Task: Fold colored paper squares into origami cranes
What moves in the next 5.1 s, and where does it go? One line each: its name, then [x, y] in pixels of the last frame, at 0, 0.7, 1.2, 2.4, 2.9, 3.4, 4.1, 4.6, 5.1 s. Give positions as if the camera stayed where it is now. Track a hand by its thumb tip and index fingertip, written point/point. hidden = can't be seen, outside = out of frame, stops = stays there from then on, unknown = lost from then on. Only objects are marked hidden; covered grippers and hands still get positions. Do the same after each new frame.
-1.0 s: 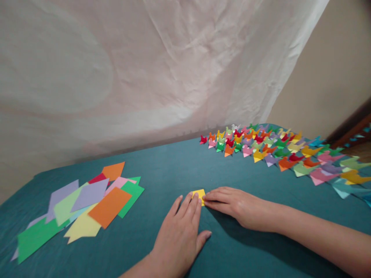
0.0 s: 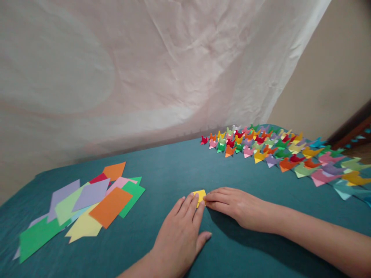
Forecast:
left hand: [212, 233]/[206, 204] [213, 233]/[206, 204] [213, 233]/[206, 205] [206, 225]/[207, 205] [202, 223]/[203, 204] [199, 220]/[198, 203] [205, 221]/[203, 199] [203, 220]/[200, 199] [200, 216]/[200, 199]

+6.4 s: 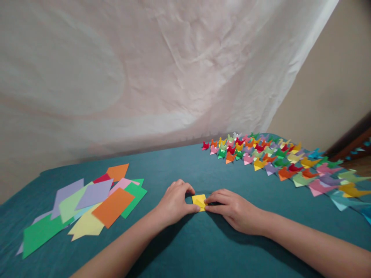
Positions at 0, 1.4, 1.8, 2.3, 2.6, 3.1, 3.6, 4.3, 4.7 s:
left hand: [198, 209]/[194, 196] [197, 198]/[199, 199] [198, 198]/[196, 201] [205, 208]/[199, 206] [205, 210]/[200, 207] [201, 205]/[200, 208] [199, 201]/[199, 204] [198, 199]/[197, 202] [197, 198]/[197, 203]
right hand: [217, 212]/[203, 212] [208, 200]/[211, 204] [207, 201]/[207, 204] [208, 204]/[208, 205] [209, 200]/[208, 203] stops

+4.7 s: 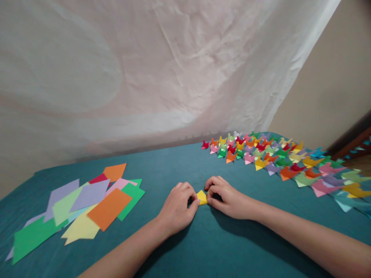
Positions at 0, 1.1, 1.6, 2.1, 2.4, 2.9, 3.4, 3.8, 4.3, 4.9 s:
left hand: [197, 199]/[197, 204] [220, 237]/[211, 209] [221, 237]/[210, 210] [221, 238]/[211, 211] [221, 238]/[211, 211] [221, 238]/[210, 210] [220, 238]/[211, 210] [219, 238]/[211, 211] [212, 232]/[210, 218] [212, 233]/[212, 220]
right hand: [211, 200]/[210, 202] [210, 199]/[210, 202] [210, 199]/[210, 201] [218, 198]/[209, 200] [218, 203]/[206, 205] [217, 205]/[205, 206] [217, 207]/[206, 205] [215, 209]/[207, 205] stops

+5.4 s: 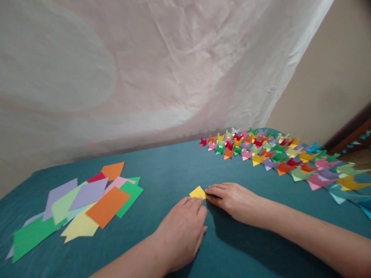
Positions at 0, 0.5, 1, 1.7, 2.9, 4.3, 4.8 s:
left hand: [208, 225]/[208, 217] [208, 226]/[208, 218] [205, 222]/[206, 216] [191, 222]/[198, 222] [194, 201]/[196, 201] [201, 203]/[203, 205] [198, 198]/[199, 197]
right hand: [215, 204]/[208, 202] [216, 200]/[204, 199] [212, 204]/[204, 201] [212, 203]/[204, 201] [215, 195]/[202, 196] [209, 198]/[208, 200] [210, 198]/[211, 200]

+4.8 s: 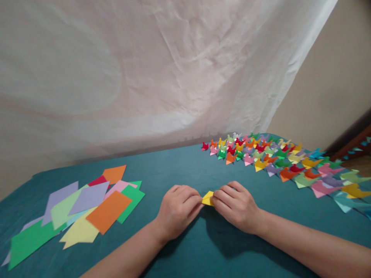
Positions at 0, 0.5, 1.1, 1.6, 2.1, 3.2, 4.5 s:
left hand: [201, 204]/[203, 203] [200, 203]/[200, 203] [203, 209]/[205, 205] [201, 207]/[206, 206] [202, 202]/[203, 203] [203, 203]/[202, 203] [198, 211]/[210, 208]

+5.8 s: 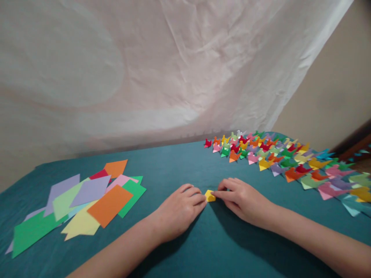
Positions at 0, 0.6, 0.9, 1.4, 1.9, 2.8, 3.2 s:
left hand: [203, 212]/[210, 205] [204, 211]/[211, 205] [203, 211]/[210, 206] [204, 211]/[209, 207] [205, 210]/[211, 205] [204, 209]/[207, 206] [192, 203]/[199, 209]
right hand: [223, 196]/[212, 198] [219, 206]/[211, 203] [219, 204]/[210, 202] [222, 204]/[213, 203] [218, 203]/[215, 205] [216, 206]/[210, 202] [216, 206]/[209, 202]

